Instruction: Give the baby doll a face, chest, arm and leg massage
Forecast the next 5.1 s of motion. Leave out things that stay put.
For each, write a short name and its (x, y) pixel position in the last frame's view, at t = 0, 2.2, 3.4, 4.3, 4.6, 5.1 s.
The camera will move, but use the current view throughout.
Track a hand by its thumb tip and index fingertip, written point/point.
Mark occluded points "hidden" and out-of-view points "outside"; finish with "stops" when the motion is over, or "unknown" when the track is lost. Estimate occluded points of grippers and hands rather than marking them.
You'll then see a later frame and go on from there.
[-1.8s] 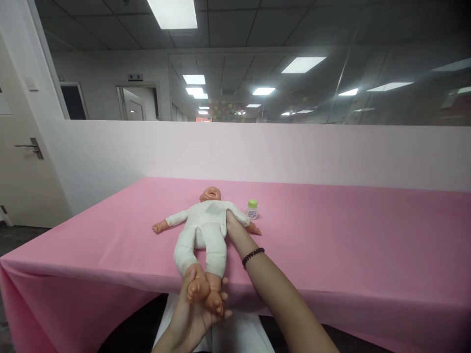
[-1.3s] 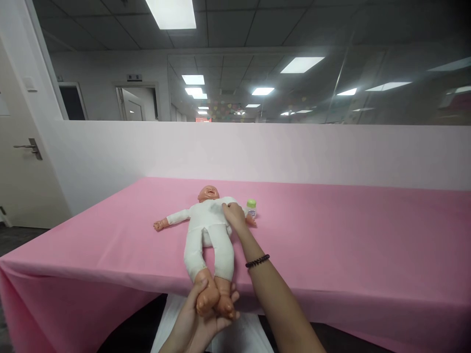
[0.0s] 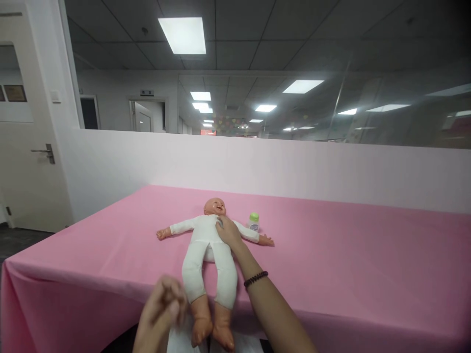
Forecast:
baby doll in white suit: (210, 240) (211, 255) (215, 257) (215, 259) (215, 265) (215, 266)
left hand: (179, 301)/(178, 300) (208, 216)/(202, 211) (211, 213)/(208, 211) (216, 213)/(216, 209) stops
right hand: (219, 222)/(216, 219) (227, 213)/(222, 216) (224, 216)/(223, 215) (219, 214)/(219, 211) stops

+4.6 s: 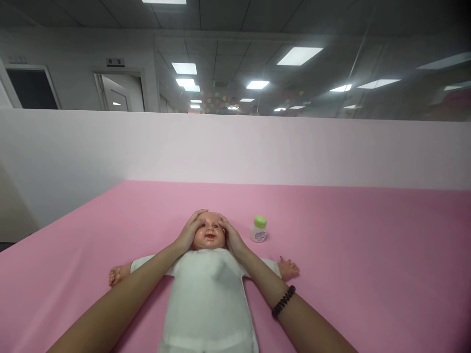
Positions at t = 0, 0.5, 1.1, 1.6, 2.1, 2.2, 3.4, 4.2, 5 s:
left hand: (205, 219)/(208, 212) (209, 222)/(207, 213) (209, 222)/(207, 213) (206, 221)/(207, 212) (208, 222)/(207, 212) (207, 221)/(207, 212) (208, 221)/(206, 212) (208, 220)/(206, 212) (210, 246)/(208, 213)
right hand: (218, 221)/(212, 215) (214, 222)/(213, 214) (213, 223)/(213, 214) (216, 221)/(213, 215) (214, 222)/(213, 214) (214, 222)/(213, 214) (213, 223)/(212, 214) (214, 222)/(212, 213) (213, 245)/(217, 211)

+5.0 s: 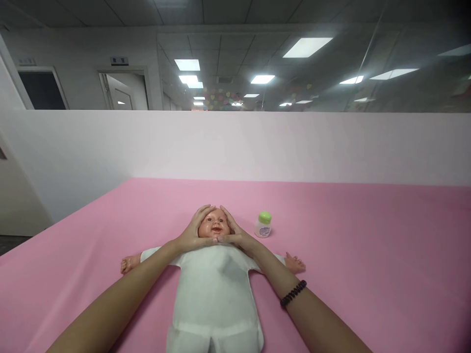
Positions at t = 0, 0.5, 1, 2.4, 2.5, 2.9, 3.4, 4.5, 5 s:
baby doll in white suit: (215, 290) (215, 290) (215, 290) (215, 290) (215, 290) (215, 290) (215, 290) (214, 279) (212, 266)
left hand: (217, 240)/(214, 208) (215, 238)/(214, 209) (215, 239)/(214, 208) (216, 241)/(214, 209) (216, 240)/(214, 209) (217, 241)/(215, 209) (216, 241)/(214, 209) (215, 229)/(209, 205) (212, 219)/(201, 202)
right hand: (220, 239)/(222, 206) (219, 237)/(221, 206) (221, 239)/(223, 207) (218, 240)/(219, 206) (218, 238)/(220, 206) (218, 241)/(219, 207) (217, 239)/(219, 207) (215, 231)/(222, 211) (221, 225)/(221, 227)

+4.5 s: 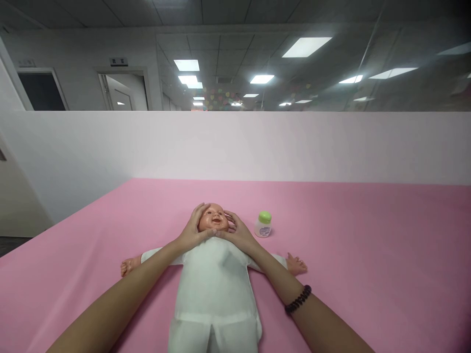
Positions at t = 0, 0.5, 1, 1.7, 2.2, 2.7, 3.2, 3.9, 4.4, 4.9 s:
baby doll in white suit: (215, 280) (213, 267) (210, 259) stops
small bottle with green cap: (263, 225) (263, 225) (263, 225) (243, 225) (243, 228) (242, 224) (254, 219) (267, 225) stops
left hand: (215, 229)/(209, 205) (212, 220)/(201, 203) (206, 218)/(199, 207) (214, 212)/(230, 215) (210, 214)/(229, 227) (210, 214)/(229, 226) (203, 211)/(225, 216) (201, 210)/(226, 203) (230, 254)/(247, 255) (230, 282)/(241, 262)
right hand: (215, 232)/(222, 212) (221, 226)/(221, 228) (213, 231)/(213, 220) (233, 218)/(242, 212) (244, 209)/(241, 199) (240, 218)/(241, 201) (256, 216)/(253, 207) (210, 239)/(213, 208) (226, 229)/(218, 229) (205, 249)/(195, 241)

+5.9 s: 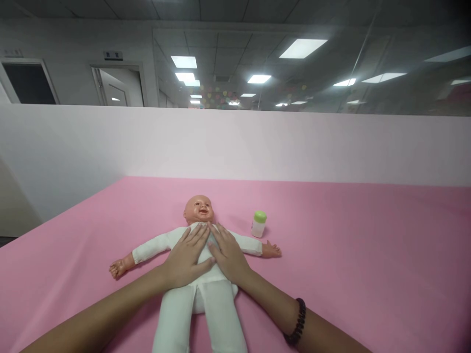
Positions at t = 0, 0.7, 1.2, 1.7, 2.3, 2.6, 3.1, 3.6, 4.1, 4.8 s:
left hand: (215, 259)/(212, 228) (208, 271)/(212, 234) (198, 246)/(186, 223) (200, 258)/(204, 232) (189, 240)/(188, 224) (192, 261)/(200, 244) (195, 246)/(193, 224) (196, 272)/(208, 240) (194, 245)/(191, 223) (199, 270)/(206, 235)
right hand: (208, 242)/(208, 224) (200, 258)/(192, 235) (204, 243)/(217, 225) (205, 251)/(196, 235) (211, 241)/(214, 227) (208, 252)/(197, 248) (203, 247)/(203, 227) (207, 251)/(196, 247) (202, 248)/(204, 227) (202, 254)/(191, 240)

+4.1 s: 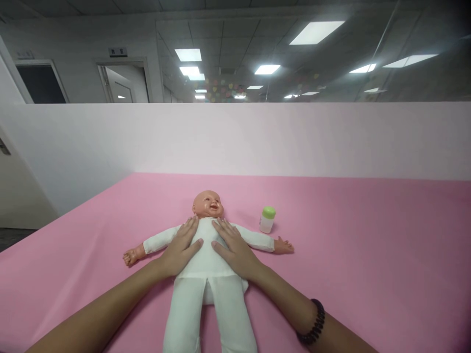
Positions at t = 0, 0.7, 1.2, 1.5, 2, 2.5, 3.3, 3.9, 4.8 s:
left hand: (203, 239)/(199, 217) (209, 263)/(215, 229) (199, 235)/(192, 218) (192, 232)/(190, 221) (177, 241)/(181, 231) (164, 223)/(155, 221) (164, 211)/(157, 196) (182, 220)/(180, 216) (187, 228)/(193, 216)
right hand: (211, 242)/(212, 222) (211, 248)/(200, 234) (220, 234)/(221, 221) (235, 230)/(235, 231) (258, 250)/(260, 243) (276, 243)/(281, 237) (257, 217)/(254, 208) (240, 221)/(243, 213) (234, 233)/(226, 218)

